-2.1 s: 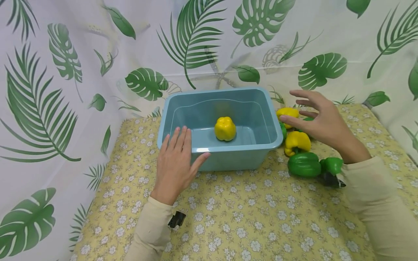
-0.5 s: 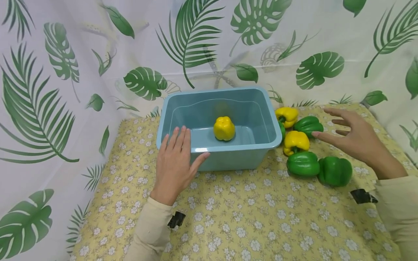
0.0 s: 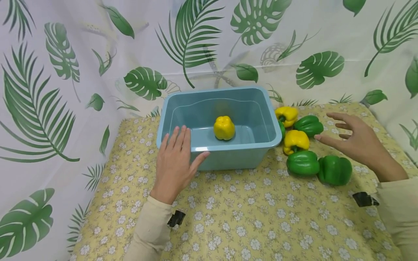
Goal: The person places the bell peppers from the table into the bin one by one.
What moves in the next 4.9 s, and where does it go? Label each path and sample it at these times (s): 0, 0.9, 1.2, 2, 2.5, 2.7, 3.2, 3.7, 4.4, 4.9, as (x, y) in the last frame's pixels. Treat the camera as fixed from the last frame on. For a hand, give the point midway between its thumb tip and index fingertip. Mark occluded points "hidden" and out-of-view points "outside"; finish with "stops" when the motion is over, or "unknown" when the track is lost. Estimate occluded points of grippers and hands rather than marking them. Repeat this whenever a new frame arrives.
right hand: (318, 126) (322, 136) (323, 141) (324, 148) (324, 152) (323, 153) (323, 155) (323, 157) stops

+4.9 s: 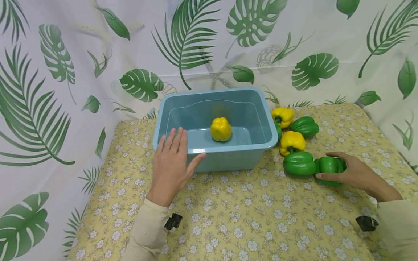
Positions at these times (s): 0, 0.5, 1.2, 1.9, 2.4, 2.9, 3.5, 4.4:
green bell pepper: (329, 170) (329, 170) (332, 168) (334, 161) (333, 154) (326, 145) (315, 134) (300, 119)
right hand: (319, 160) (319, 160) (323, 158) (325, 152) (324, 146) (317, 138) (306, 129) (293, 115)

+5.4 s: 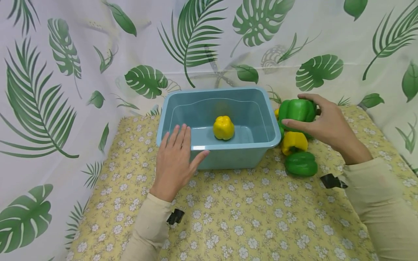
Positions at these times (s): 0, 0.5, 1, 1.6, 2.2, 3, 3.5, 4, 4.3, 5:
green bell pepper: (297, 115) (292, 113) (288, 111) (285, 109) (280, 109) (273, 109) (270, 110) (267, 110) stops
right hand: (291, 110) (287, 107) (283, 106) (280, 105) (275, 106) (269, 107) (267, 108) (265, 107) (265, 108) (263, 110)

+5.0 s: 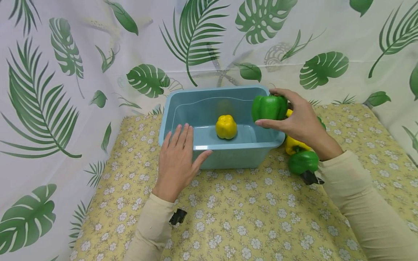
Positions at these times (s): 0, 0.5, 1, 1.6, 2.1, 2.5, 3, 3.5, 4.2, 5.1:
green bell pepper: (270, 109) (268, 110) (266, 110) (264, 110) (201, 134) stops
right hand: (266, 109) (264, 110) (263, 110) (262, 109) (264, 105) (267, 104) (274, 101) (283, 100) (293, 103) (305, 109)

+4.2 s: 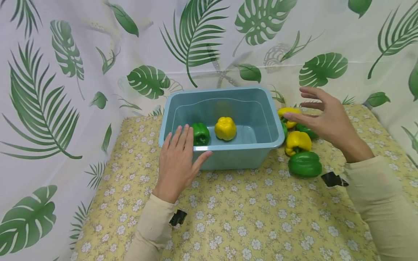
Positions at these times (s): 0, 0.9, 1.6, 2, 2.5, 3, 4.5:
right hand: (292, 103) (304, 110) (309, 119) (309, 124) (308, 131) (306, 137) (302, 148)

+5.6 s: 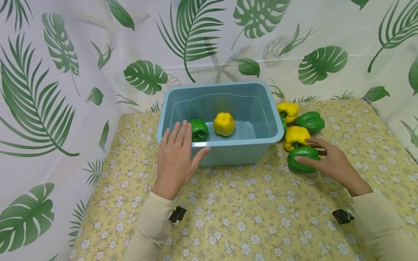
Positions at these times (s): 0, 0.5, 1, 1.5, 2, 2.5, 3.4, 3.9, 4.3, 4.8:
right hand: (299, 147) (297, 150) (296, 151) (295, 152) (295, 153) (296, 154) (298, 156) stops

